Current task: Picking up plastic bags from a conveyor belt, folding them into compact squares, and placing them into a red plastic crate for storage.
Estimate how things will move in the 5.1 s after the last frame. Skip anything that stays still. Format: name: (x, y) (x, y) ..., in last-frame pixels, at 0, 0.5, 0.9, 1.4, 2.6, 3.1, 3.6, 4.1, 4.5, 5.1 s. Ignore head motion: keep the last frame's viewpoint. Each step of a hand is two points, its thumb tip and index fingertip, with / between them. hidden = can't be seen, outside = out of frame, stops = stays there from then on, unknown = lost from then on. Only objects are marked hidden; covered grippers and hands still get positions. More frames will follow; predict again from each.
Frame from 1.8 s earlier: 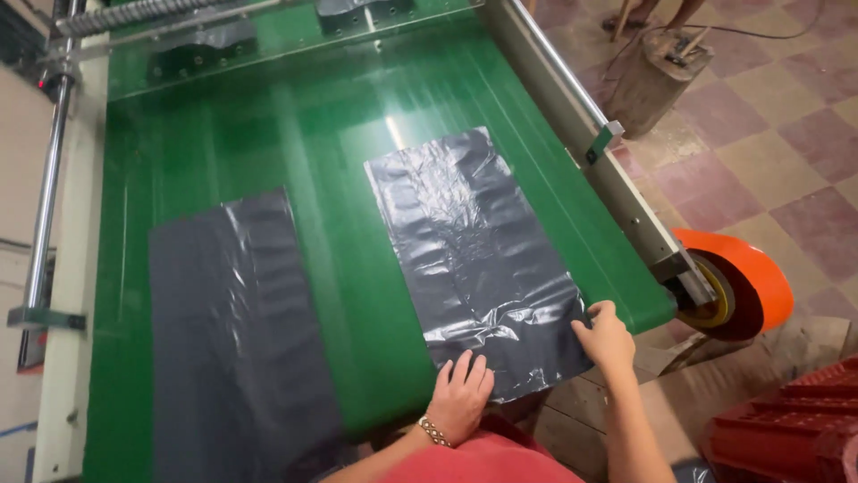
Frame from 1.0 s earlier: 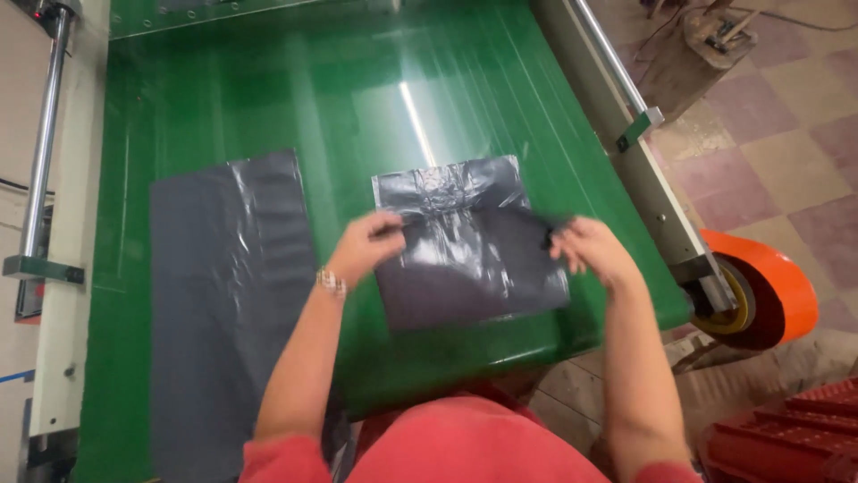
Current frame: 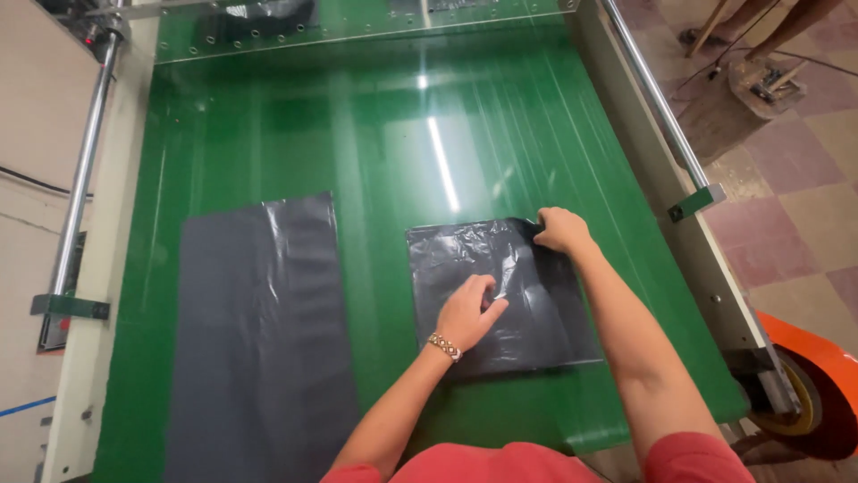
dark gray plastic bag: (503, 293) (497, 335) (501, 339) (505, 335) (533, 348) (519, 349) stops
dark gray plastic bag: (261, 342) (261, 342) (261, 342) (261, 342) (261, 342) (285, 345) (306, 328) (321, 269) (333, 273) (326, 271)
left hand: (503, 299)/(491, 283) (391, 293)/(434, 301) (425, 329)/(405, 307) (496, 371)/(477, 321) (502, 334)/(482, 332) outside/(366, 477) outside (176, 258)/(187, 260) (193, 253)/(178, 248) (258, 278)/(258, 260)
right hand: (534, 241)/(541, 225) (580, 337)/(573, 334) (584, 368)/(575, 355) (501, 338)/(523, 299) (555, 365)/(551, 358) outside outside/(310, 477) (294, 239)/(303, 232) (309, 220)/(318, 186) (293, 230)/(292, 221)

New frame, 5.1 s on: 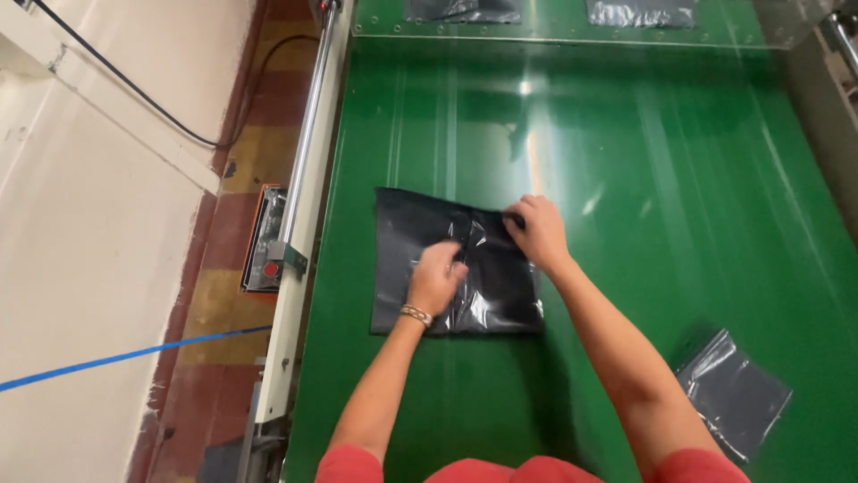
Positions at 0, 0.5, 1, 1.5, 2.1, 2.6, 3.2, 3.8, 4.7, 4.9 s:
dark gray plastic bag: (459, 266) (450, 297) (452, 299) (462, 308) (485, 329) (512, 350) (708, 381) (688, 375) outside outside
left hand: (463, 267)/(459, 248) (379, 271)/(366, 262) (446, 319)/(426, 272) (425, 371)/(418, 369) (459, 326)/(447, 327) (522, 357)/(510, 353) (722, 368)/(716, 352) (700, 361)/(685, 341) outside outside
right hand: (507, 225)/(508, 217) (515, 337)/(511, 319) (470, 307)/(487, 261) (444, 384)/(433, 347) (512, 352)/(506, 348) (554, 390)/(559, 369) (759, 422)/(822, 411) (748, 418)/(796, 400) outside outside

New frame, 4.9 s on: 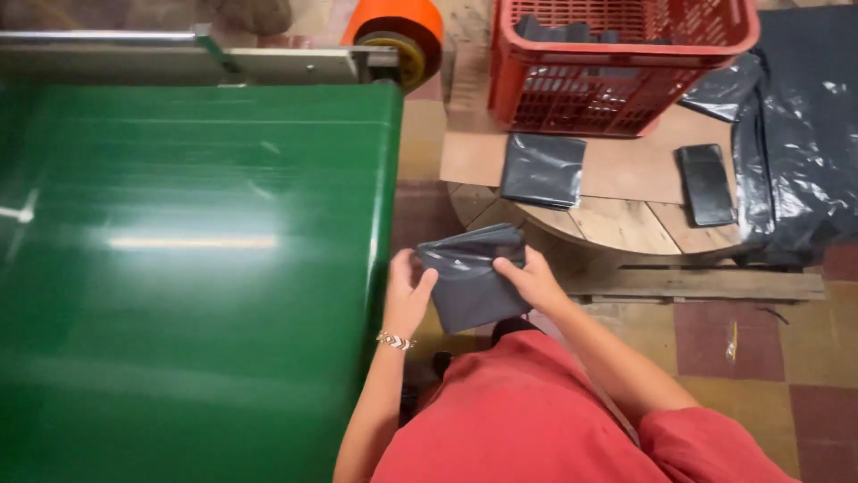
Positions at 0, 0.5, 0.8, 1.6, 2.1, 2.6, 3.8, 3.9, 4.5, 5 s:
dark gray plastic bag: (473, 276) (559, 169) (551, 161) (559, 156) (532, 160) stops
dark gray plastic bag: hidden hidden hidden hidden hidden hidden hidden outside outside (189, 224)
left hand: (434, 270)/(414, 252) (525, 186)/(517, 185) (514, 173)/(506, 173) (561, 153)/(529, 133) (493, 272)/(488, 282) (379, 419)/(370, 403) (332, 388)/(321, 377) (337, 370)/(326, 360) (373, 325)/(339, 312) (380, 317)/(332, 293)
right hand: (496, 256)/(500, 254) (583, 157)/(583, 164) (572, 149)/(571, 151) (576, 141)/(592, 164) (513, 221)/(535, 238) (366, 363)/(395, 354) (317, 260)/(304, 236) (323, 244)/(312, 219) (325, 195)/(327, 169) (331, 176)/(331, 138)

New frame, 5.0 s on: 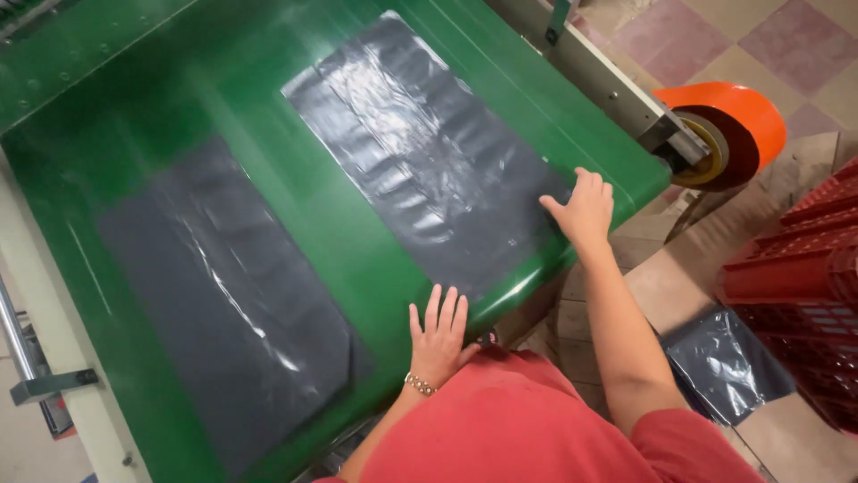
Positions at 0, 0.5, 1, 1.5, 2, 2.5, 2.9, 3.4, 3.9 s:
dark gray plastic bag: (429, 154) (444, 184) (447, 174) (434, 180) (419, 178) (411, 172) (412, 170) (439, 202) (439, 199)
left hand: (475, 347)/(465, 299) (474, 321)/(481, 281) (474, 294)/(474, 255) (405, 267)/(400, 276) (357, 186)/(349, 197) (414, 187)/(385, 160) (422, 187)/(414, 171) (377, 232)/(361, 221) (385, 265)/(390, 251)
right hand: (547, 203)/(581, 175) (557, 207)/(572, 199) (572, 160)/(569, 139) (537, 175)/(528, 160) (444, 125)/(458, 92) (442, 129)/(465, 104) (445, 108)/(443, 102) (518, 185)/(494, 161) (519, 182)/(507, 173)

